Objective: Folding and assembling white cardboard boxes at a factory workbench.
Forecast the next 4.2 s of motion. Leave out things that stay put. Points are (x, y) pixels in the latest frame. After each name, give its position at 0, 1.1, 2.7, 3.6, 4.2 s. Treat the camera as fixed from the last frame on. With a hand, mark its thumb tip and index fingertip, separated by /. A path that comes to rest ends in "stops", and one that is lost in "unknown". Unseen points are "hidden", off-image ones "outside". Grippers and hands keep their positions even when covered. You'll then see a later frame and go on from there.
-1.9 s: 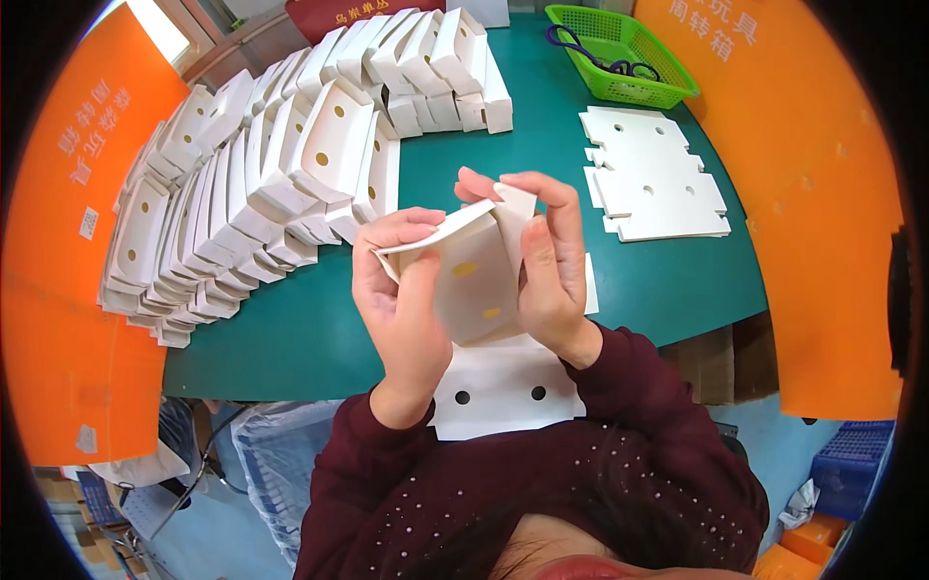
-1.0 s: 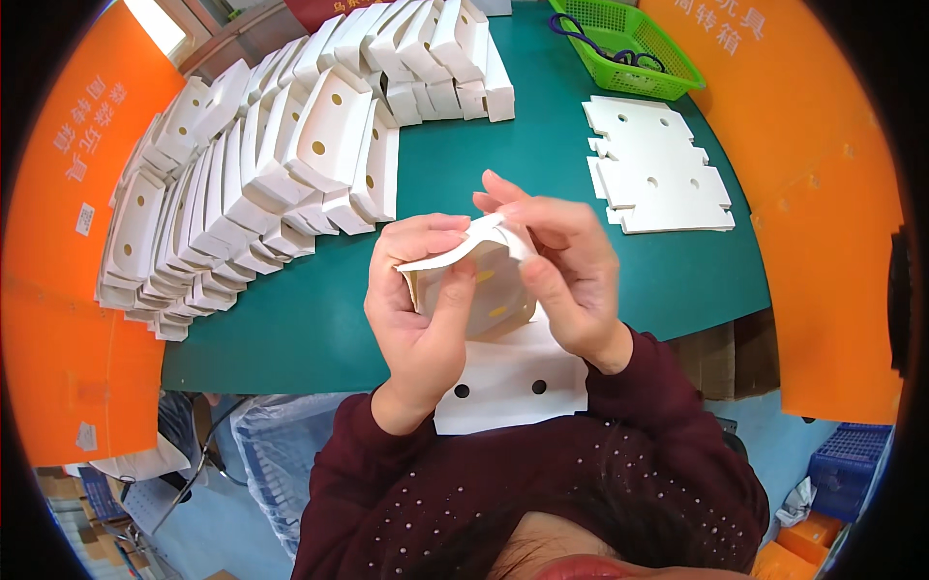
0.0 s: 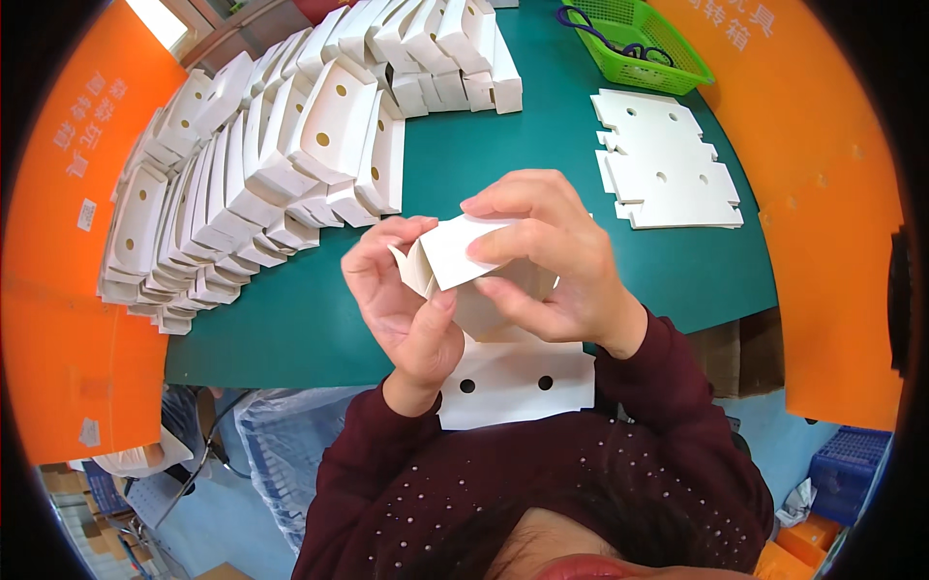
white cardboard box with holes: (476, 268) (477, 276) (447, 264) (515, 295) (522, 291)
left hand: (453, 294)/(383, 218) (456, 296)/(473, 262) (403, 268)/(385, 222) (504, 304)/(492, 286) (521, 303)/(511, 282)
right hand: (493, 272)/(485, 255) (508, 259)/(477, 230) (523, 283)/(526, 256) (571, 303)/(550, 285) (578, 302)/(564, 282)

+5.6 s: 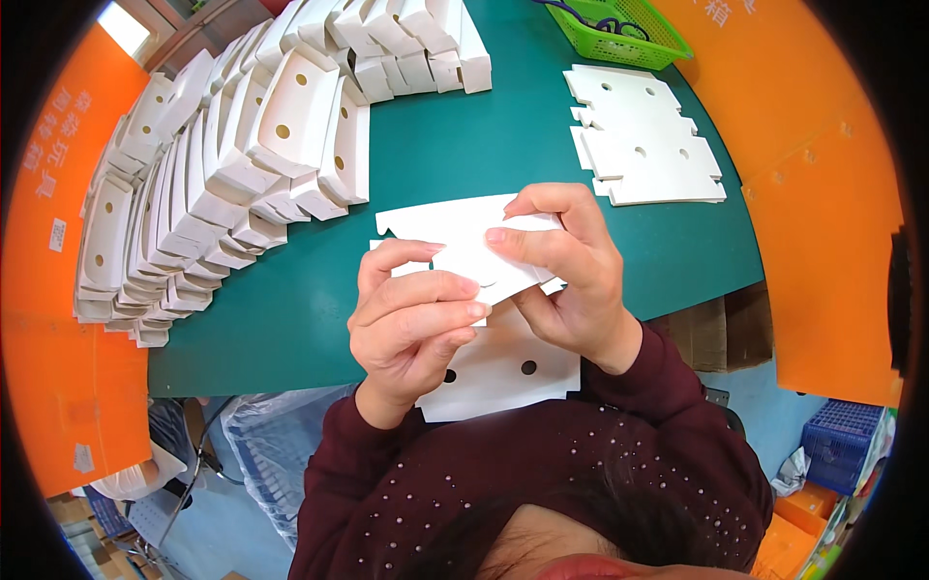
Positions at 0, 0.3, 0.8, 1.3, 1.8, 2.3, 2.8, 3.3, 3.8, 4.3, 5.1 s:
white cardboard box with holes: (479, 264) (472, 263) (564, 228) (108, 206) (116, 211) stops
white cardboard box with holes: (496, 341) (496, 341) (496, 341) (496, 341) (496, 341) (475, 301) (469, 280) (469, 286) (471, 278) (483, 284) (434, 244)
left hand: (486, 332)/(477, 305) (482, 316)/(473, 279) (503, 314)/(498, 245) (104, 244)/(81, 236) (170, 247)/(131, 232) (436, 428)/(455, 386) (416, 326)/(421, 308) (433, 268)/(430, 272) (436, 252)/(426, 252) (440, 257)/(437, 256) (400, 260)/(351, 202)
right hand: (503, 270)/(489, 241) (492, 295)/(477, 258) (682, 180)/(639, 137) (540, 387)/(507, 352) (576, 401)/(526, 377) (574, 379)/(575, 374) (520, 300)/(519, 285) (475, 258)/(483, 240) (478, 244)/(482, 226) (494, 240)/(503, 241) (511, 264)/(515, 261)

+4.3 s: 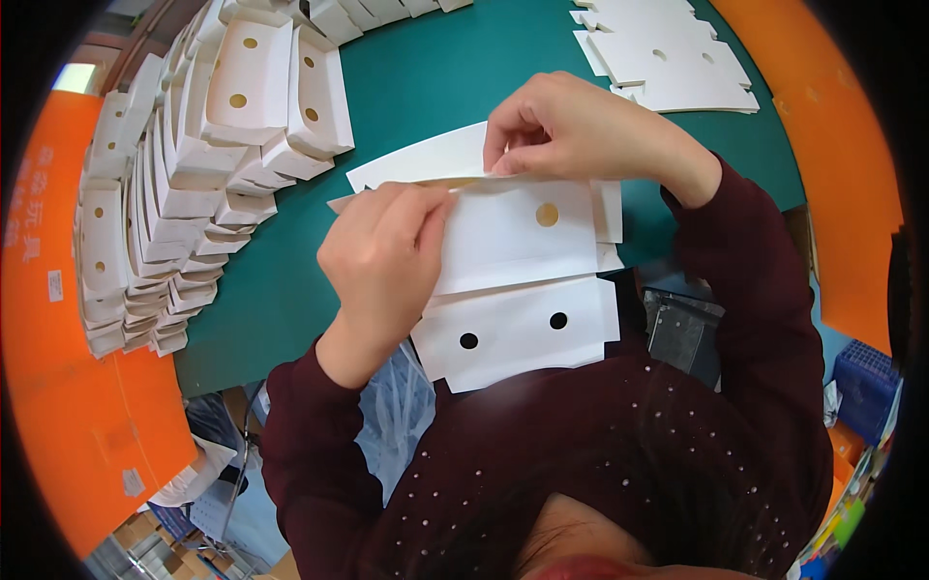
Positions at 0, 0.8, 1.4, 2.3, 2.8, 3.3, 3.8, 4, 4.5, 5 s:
white cardboard box with holes: (493, 225) (435, 184) (427, 203) (430, 201) (426, 197) (444, 193) (457, 186) (463, 190) (453, 195) (501, 150)
left hand: (441, 195)/(437, 195) (384, 212)/(316, 156) (356, 206)/(307, 138) (433, 213)/(363, 220) (441, 214)/(375, 208) (450, 214)/(407, 207) (466, 250)/(386, 195) (487, 253)/(447, 213) (453, 296)/(445, 253) (476, 198)/(413, 119)
right hand: (504, 165)/(514, 166) (528, 193)/(531, 189) (531, 214)/(520, 205) (545, 226)/(483, 184) (506, 227)/(479, 207) (494, 225)/(511, 196) (477, 196)/(484, 165) (476, 187)/(467, 161) (467, 202)/(450, 175) (551, 86)/(509, 4)

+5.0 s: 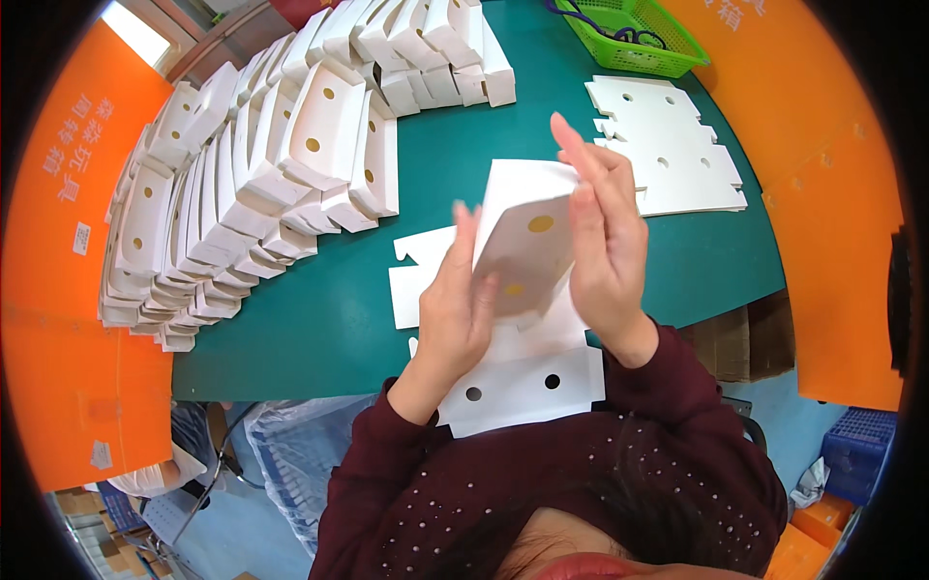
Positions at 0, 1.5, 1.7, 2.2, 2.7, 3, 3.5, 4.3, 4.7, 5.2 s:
white cardboard box with holes: (523, 239) (452, 258) (461, 294) (472, 334) (474, 330) (479, 334) (472, 338) (491, 333) (489, 322) (490, 321)
left hand: (498, 274)/(463, 205) (364, 283)/(374, 235) (387, 292)/(412, 239) (447, 326)/(437, 285) (439, 322)/(447, 334) (451, 338)/(443, 304) (379, 348)/(337, 285) (485, 337)/(466, 332) (483, 324)/(455, 314) (480, 321)/(468, 304)
right hand: (567, 199)/(548, 136) (533, 254)/(543, 257) (517, 307)/(524, 303) (515, 349)/(507, 322) (541, 303)/(527, 286) (536, 342)/(521, 312) (537, 284)/(531, 285) (531, 335)/(533, 323) (530, 316)/(532, 311) (526, 302)/(508, 300)

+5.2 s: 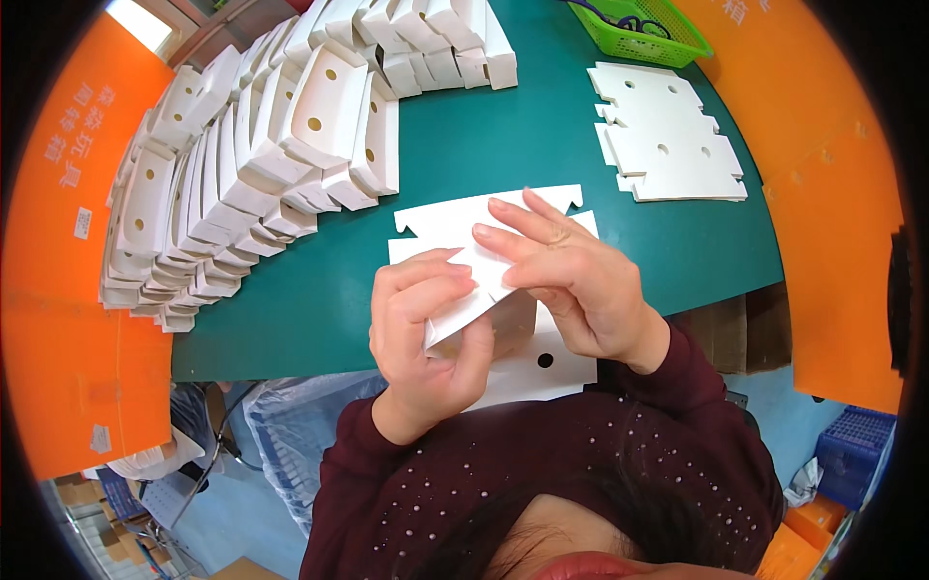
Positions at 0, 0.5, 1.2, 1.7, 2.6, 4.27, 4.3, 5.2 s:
white cardboard box with holes: (486, 297) (471, 297) (466, 302) (451, 301) (138, 182) (153, 195) stops
white cardboard box with holes: (518, 355) (518, 355) (518, 355) (518, 355) (518, 355) (493, 280) (494, 278) (509, 263)
left hand: (476, 298)/(464, 280) (463, 347)/(451, 330) (436, 367)/(425, 344) (465, 344)/(444, 330) (136, 221)/(110, 204) (401, 308)/(425, 312) (399, 321)/(423, 324) (473, 244)/(462, 249)
right hand: (523, 280)/(505, 277) (500, 286)/(495, 274) (493, 295)/(473, 274) (483, 310)/(458, 287) (534, 379)/(492, 351) (527, 306)/(540, 293) (527, 318)/(545, 310) (513, 233)/(514, 210)

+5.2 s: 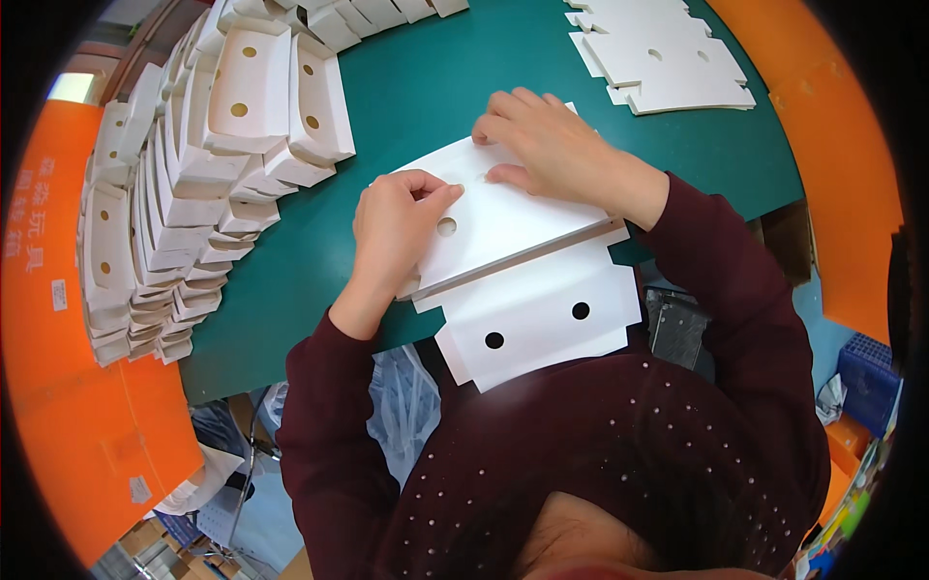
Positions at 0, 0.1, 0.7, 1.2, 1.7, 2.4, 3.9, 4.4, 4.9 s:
white cardboard box with holes: (496, 210) (495, 212) (496, 214) (504, 225) (434, 142) (435, 202) (353, 261) (350, 280) (332, 270)
left hand: (452, 192)/(442, 199) (451, 192)/(441, 196) (457, 188)/(441, 184) (454, 184)/(451, 185) (300, 208)/(162, 216) (458, 230)/(412, 176) (423, 237)/(402, 227) (425, 242)/(400, 230) (401, 296)/(358, 257)
right hand: (497, 171)/(492, 144) (497, 171)/(489, 146) (491, 167)/(489, 160) (504, 166)/(506, 169) (531, 124)/(534, 125) (518, 178)/(484, 25) (496, 217)/(443, 213) (499, 241)/(415, 205) (447, 225)/(434, 187)

